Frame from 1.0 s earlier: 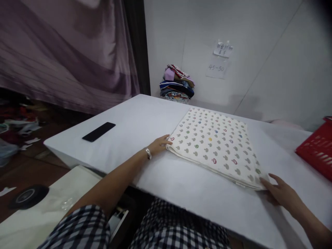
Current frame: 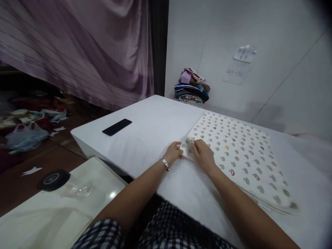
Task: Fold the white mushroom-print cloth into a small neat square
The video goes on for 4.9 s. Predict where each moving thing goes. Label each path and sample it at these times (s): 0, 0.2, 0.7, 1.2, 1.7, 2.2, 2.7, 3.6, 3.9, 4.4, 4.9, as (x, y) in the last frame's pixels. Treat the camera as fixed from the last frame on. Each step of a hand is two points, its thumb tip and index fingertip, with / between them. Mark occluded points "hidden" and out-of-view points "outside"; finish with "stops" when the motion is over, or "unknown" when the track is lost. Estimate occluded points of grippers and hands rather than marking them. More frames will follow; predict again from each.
left hand: (183, 152)/(182, 144) (183, 152)/(182, 145) (183, 152)/(181, 146) (184, 151)/(180, 147) (180, 153)/(181, 146) (178, 152)/(182, 147) (179, 153)/(183, 147) (180, 152)/(184, 149) (180, 152)/(185, 149) (179, 153)/(185, 151) (185, 158)/(186, 154)
right hand: (193, 145)/(191, 146) (187, 150)/(183, 147) (185, 154)/(180, 151) (184, 157)/(181, 153) (218, 174)/(213, 170) (216, 170)/(211, 169) (211, 166)/(208, 170) (206, 167)/(205, 169) (210, 164)/(206, 166) (208, 167)/(205, 169) (200, 166)/(200, 165)

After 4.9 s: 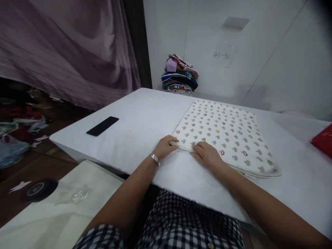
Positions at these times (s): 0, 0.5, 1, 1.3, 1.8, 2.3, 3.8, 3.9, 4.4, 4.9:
white mushroom-print cloth: (224, 134) (224, 134) (223, 134) (222, 131) (217, 127) stops
right hand: (193, 152)/(194, 152) (191, 147)/(190, 149) (190, 149)/(189, 153) (188, 146)/(189, 151) (235, 164)/(230, 162) (280, 175)/(270, 170) (265, 176)/(259, 175) (265, 177)/(261, 176) stops

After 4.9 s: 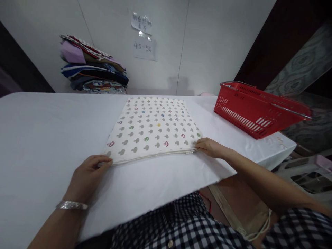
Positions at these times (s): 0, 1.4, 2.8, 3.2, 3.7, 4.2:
white mushroom-print cloth: (155, 127) (155, 125) (156, 125) (160, 125) (162, 126) (158, 125)
left hand: (111, 163)/(109, 161) (111, 163)/(110, 161) (111, 162)/(111, 161) (119, 161)/(119, 155) (166, 155)/(166, 154) (173, 156)/(173, 154)
right hand: (197, 148)/(196, 152) (194, 149)/(190, 148) (183, 149)/(181, 152) (179, 150)/(177, 151) (181, 151)/(177, 151) (179, 153)/(176, 154)

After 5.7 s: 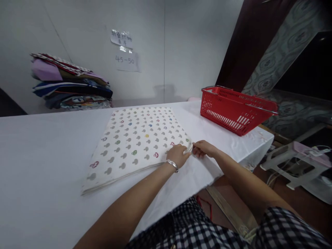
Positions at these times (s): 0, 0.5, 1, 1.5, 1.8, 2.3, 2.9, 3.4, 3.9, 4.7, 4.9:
left hand: (190, 153)/(187, 152) (188, 148)/(188, 151) (188, 148)/(187, 152) (187, 149)/(187, 153) (190, 150)/(188, 153) (189, 149)/(189, 153) (188, 150)/(188, 154) (188, 149)/(188, 152) (190, 150)/(189, 153) (186, 146)/(187, 147) (189, 152)/(190, 151)
right hand: (192, 143)/(193, 149) (192, 148)/(192, 150) (192, 149)/(192, 150) (194, 149)/(194, 149) (193, 147)/(195, 148) (191, 146)/(192, 148) (190, 149)/(191, 148) (192, 150)/(193, 150) stops

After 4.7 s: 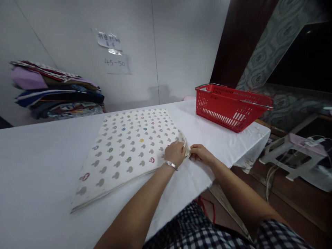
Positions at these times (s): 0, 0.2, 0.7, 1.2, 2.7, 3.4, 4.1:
white mushroom-print cloth: (135, 146) (135, 146) (135, 146) (135, 146) (144, 143) (146, 147) (140, 153)
left hand: (183, 148)/(184, 149) (186, 154)/(187, 153) (187, 156)/(188, 154) (182, 161)/(184, 158) (179, 164)/(179, 160) (109, 191)/(115, 186) (44, 230)/(65, 214)
right hand: (190, 152)/(190, 152) (190, 151)/(191, 152) (189, 149)/(190, 151) (189, 150)/(191, 152) (191, 159)/(186, 157) (191, 159)/(186, 156) (189, 174)/(178, 175)

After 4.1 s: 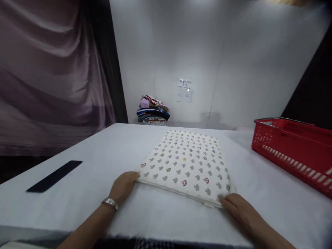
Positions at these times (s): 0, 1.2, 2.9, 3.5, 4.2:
white mushroom-print cloth: (188, 160) (187, 161) (185, 167) (190, 157) (190, 158)
left hand: (133, 178)/(140, 176) (136, 179)/(145, 174) (127, 187)/(133, 183) (151, 143)/(154, 147) (165, 137)/(165, 139)
right hand: (230, 207)/(218, 199) (233, 207)/(221, 199) (244, 221)/(235, 216) (239, 163)/(237, 167) (217, 143)/(218, 145)

